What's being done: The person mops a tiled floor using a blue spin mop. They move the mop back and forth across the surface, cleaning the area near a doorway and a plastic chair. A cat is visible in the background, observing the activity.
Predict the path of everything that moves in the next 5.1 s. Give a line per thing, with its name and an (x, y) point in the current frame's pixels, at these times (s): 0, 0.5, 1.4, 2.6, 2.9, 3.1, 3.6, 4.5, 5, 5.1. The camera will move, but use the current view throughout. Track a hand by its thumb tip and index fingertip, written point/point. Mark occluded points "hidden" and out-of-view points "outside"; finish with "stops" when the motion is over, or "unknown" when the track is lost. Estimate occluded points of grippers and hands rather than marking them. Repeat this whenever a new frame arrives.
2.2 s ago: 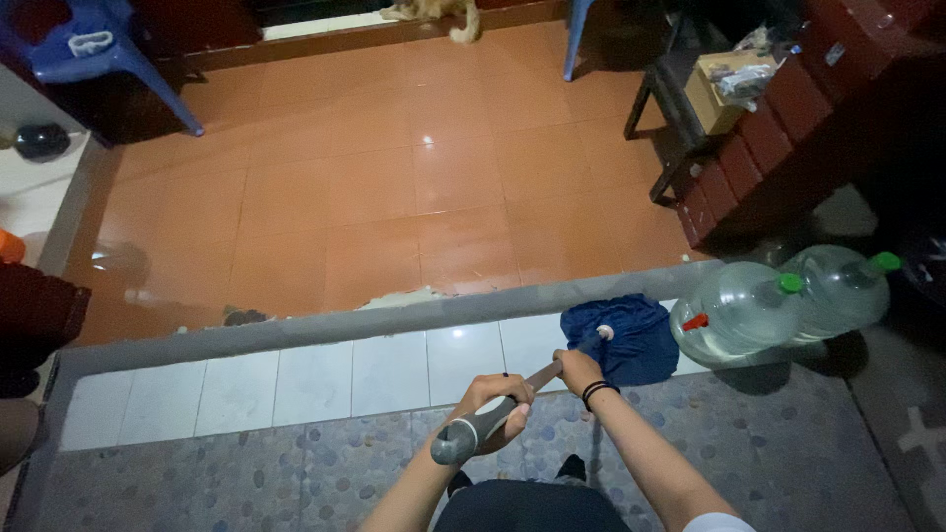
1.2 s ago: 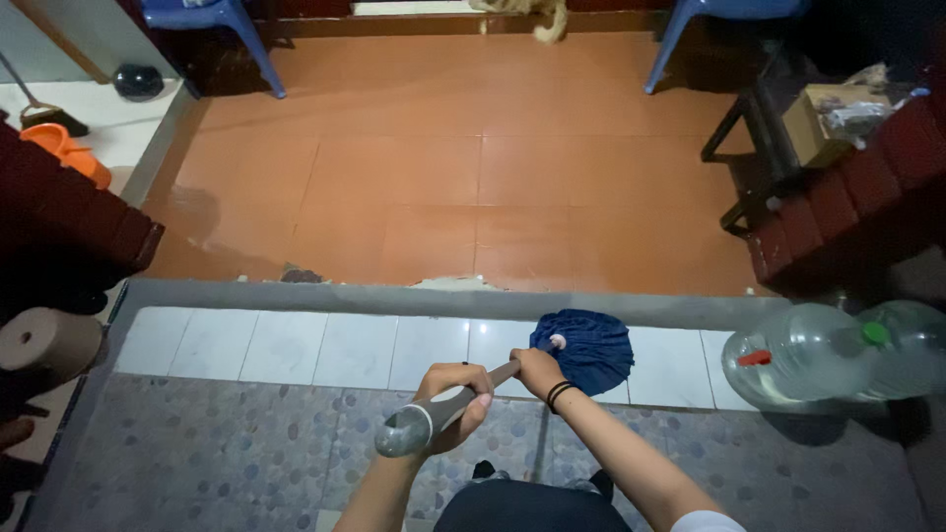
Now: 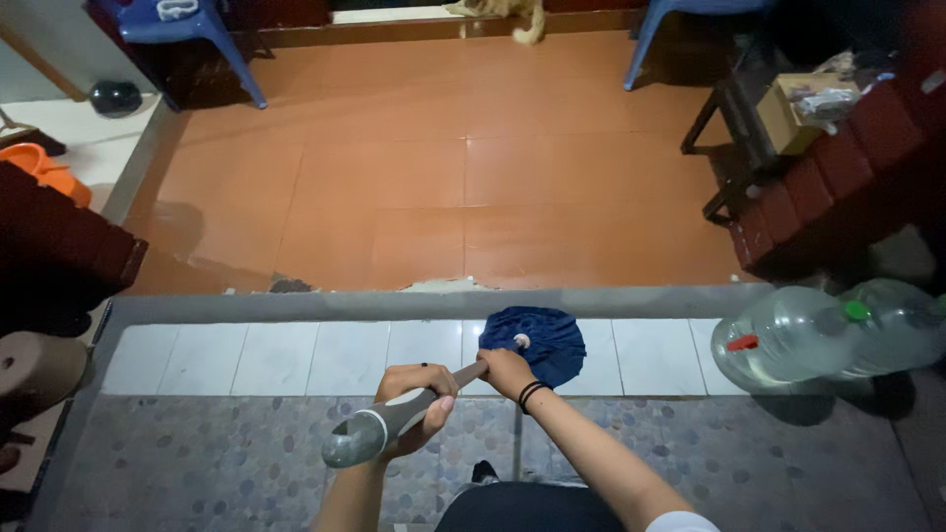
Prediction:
blue spin mop with gray handle: (467, 374) (514, 368) (607, 375) (598, 401) (570, 407) (548, 410) (503, 422) (485, 426) (544, 420) (561, 420)
left hand: (450, 400)/(441, 407) (504, 386)/(493, 394) (606, 387)/(598, 397) (606, 451)/(593, 449) (576, 464)/(561, 464) (551, 474)/(540, 472) (503, 501)/(491, 495) (450, 489)/(444, 491) (525, 467)/(519, 470) (547, 470)/(540, 469)
right hand: (479, 371)/(481, 367) (519, 371)/(525, 365) (614, 378)/(615, 371) (598, 392)/(599, 387) (569, 394)/(570, 390) (547, 395)/(549, 392) (508, 403)/(507, 397) (507, 409)/(508, 403) (558, 408)/(560, 400) (572, 408)/(574, 402)

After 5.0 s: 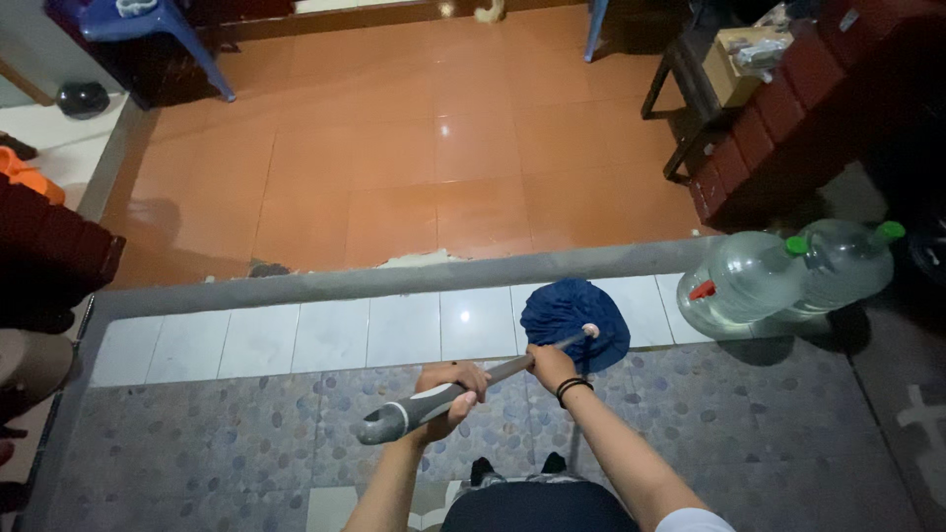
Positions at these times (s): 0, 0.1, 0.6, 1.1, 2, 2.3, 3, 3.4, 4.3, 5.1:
blue spin mop with gray handle: (508, 368) (525, 367) (596, 363) (612, 368) (519, 378) (466, 381) (365, 390) (361, 389) (447, 347) (540, 336)
left hand: (477, 392)/(474, 400) (496, 392)/(493, 396) (589, 388)/(581, 389) (610, 397)/(603, 397) (497, 426)/(492, 422) (427, 428)/(422, 425) (286, 441)/(284, 442) (284, 442)/(282, 442) (404, 367)/(399, 372) (502, 346)/(499, 351)
right hand: (529, 366)/(531, 358) (543, 365)/(545, 359) (602, 358)/(601, 349) (612, 360)/(614, 356) (534, 365)/(532, 361) (491, 368)/(489, 365) (403, 379)/(405, 375) (398, 379)/(400, 373) (472, 350)/(474, 345) (557, 338)/(560, 336)

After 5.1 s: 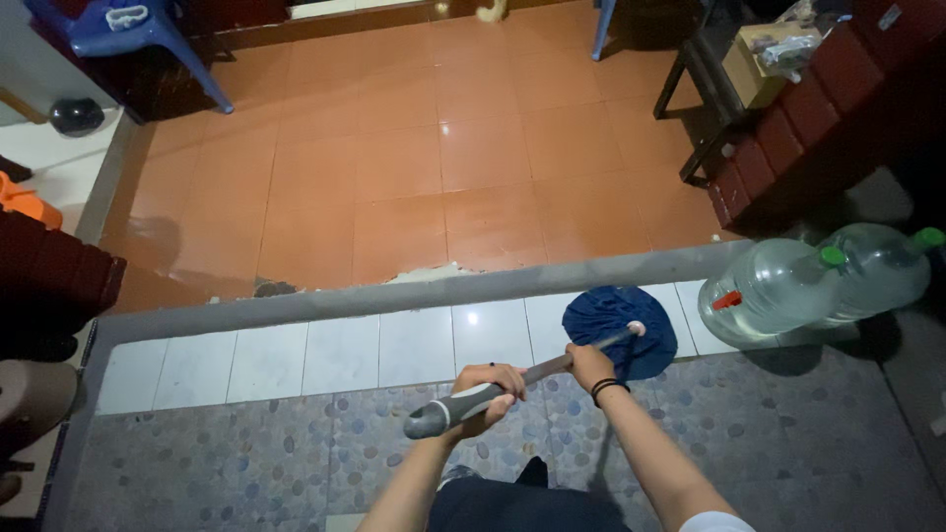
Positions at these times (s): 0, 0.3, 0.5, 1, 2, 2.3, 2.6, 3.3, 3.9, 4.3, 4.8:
blue spin mop with gray handle: (548, 368) (556, 366) (554, 369) (516, 376) (402, 389) (366, 395) (335, 401) (320, 405) (372, 371) (424, 349) (487, 336)
left hand: (511, 398)/(508, 402) (524, 395)/(521, 396) (525, 398)/(519, 402) (471, 413)/(470, 412) (334, 440)/(332, 436) (286, 449)/(286, 445) (241, 457)/(243, 454) (228, 457)/(225, 461) (279, 401)/(282, 405) (348, 367)/(352, 373) (432, 349)/(433, 348)
right hand: (565, 361)/(568, 358) (572, 360)/(576, 354) (570, 360)/(571, 355) (540, 367)/(540, 361) (436, 387)/(434, 373) (406, 388)/(403, 378) (381, 393)/(378, 385) (372, 395)/(373, 383) (421, 367)/(421, 358) (462, 352)/(464, 345) (515, 339)/(516, 332)

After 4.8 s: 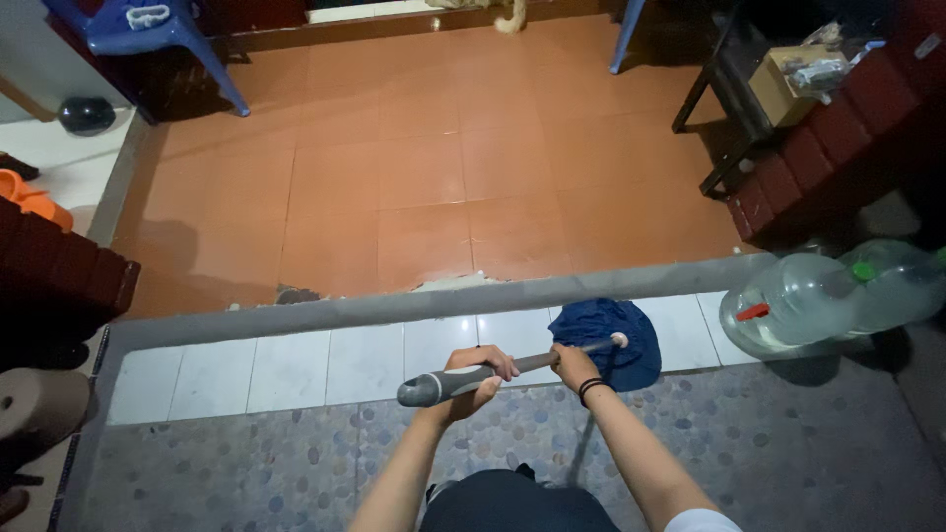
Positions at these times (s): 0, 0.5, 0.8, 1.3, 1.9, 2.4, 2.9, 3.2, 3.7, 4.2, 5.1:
blue spin mop with gray handle: (534, 362) (560, 363) (557, 373) (508, 382) (433, 393) (366, 400) (312, 404) (290, 406) (296, 400) (331, 386) (434, 367)
left hand: (500, 381)/(498, 379) (546, 386)/(541, 343) (536, 392)/(536, 385) (470, 412)/(473, 405) (368, 431)/(375, 422) (274, 447)/(281, 436) (200, 450)/(216, 447) (166, 460)/(184, 452) (198, 442)/(207, 441) (234, 418)/(250, 411) (362, 384)/(377, 382)
right hand: (551, 362)/(551, 355) (572, 363)/(573, 359) (567, 367)/(567, 360) (526, 374)/(529, 370) (464, 385)/(466, 379) (408, 390)/(412, 384) (361, 396)/(365, 388) (346, 397)/(348, 391) (344, 395)/(347, 386) (385, 383)/(383, 378) (472, 368)/(474, 360)

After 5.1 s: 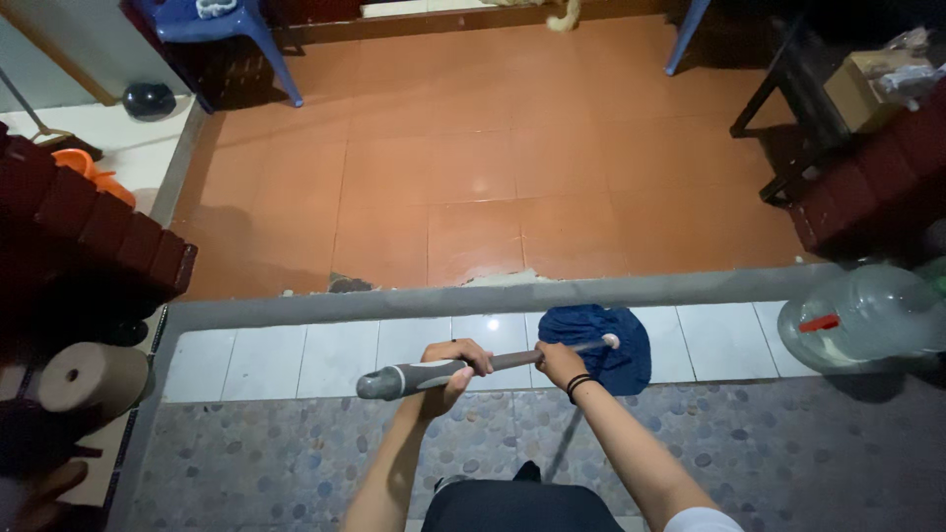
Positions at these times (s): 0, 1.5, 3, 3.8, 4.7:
blue spin mop with gray handle: (513, 359) (465, 373) (296, 393) (345, 371) (449, 353)
left hand: (470, 372)/(480, 371) (406, 404)/(406, 401) (200, 445)/(194, 446) (257, 397)/(264, 399) (379, 361)/(386, 366)
right hand: (537, 362)/(538, 355) (492, 369)/(495, 365) (342, 389)/(346, 382) (393, 371)/(393, 361) (489, 360)/(490, 352)

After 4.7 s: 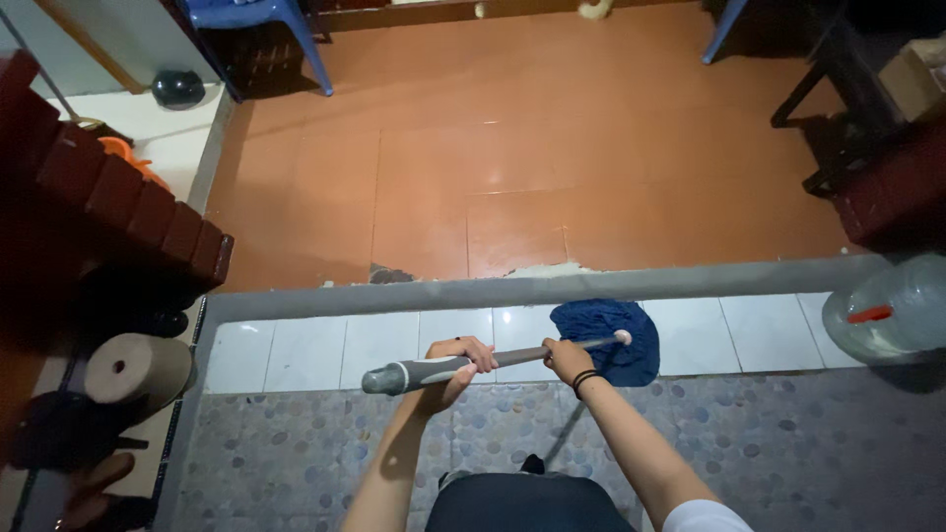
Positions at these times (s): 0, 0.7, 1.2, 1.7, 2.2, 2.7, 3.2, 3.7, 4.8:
blue spin mop with gray handle: (519, 355) (565, 357) (521, 364) (457, 370) (388, 374) (327, 382) (312, 384) (342, 379) (447, 354)
left hand: (476, 368)/(478, 373) (537, 370)/(535, 377) (483, 384)/(480, 387) (399, 391)/(400, 396) (308, 399)/(310, 405) (235, 406)/(234, 416) (217, 418)/(210, 419) (251, 413)/(251, 413) (375, 359)/(383, 368)
right hand: (544, 358)/(545, 351) (581, 358)/(581, 354) (542, 363)/(543, 359) (485, 368)/(487, 362) (424, 374)/(426, 367) (368, 382)/(372, 375) (357, 385)/(358, 375) (390, 377)/(383, 359) (484, 360)/(486, 353)

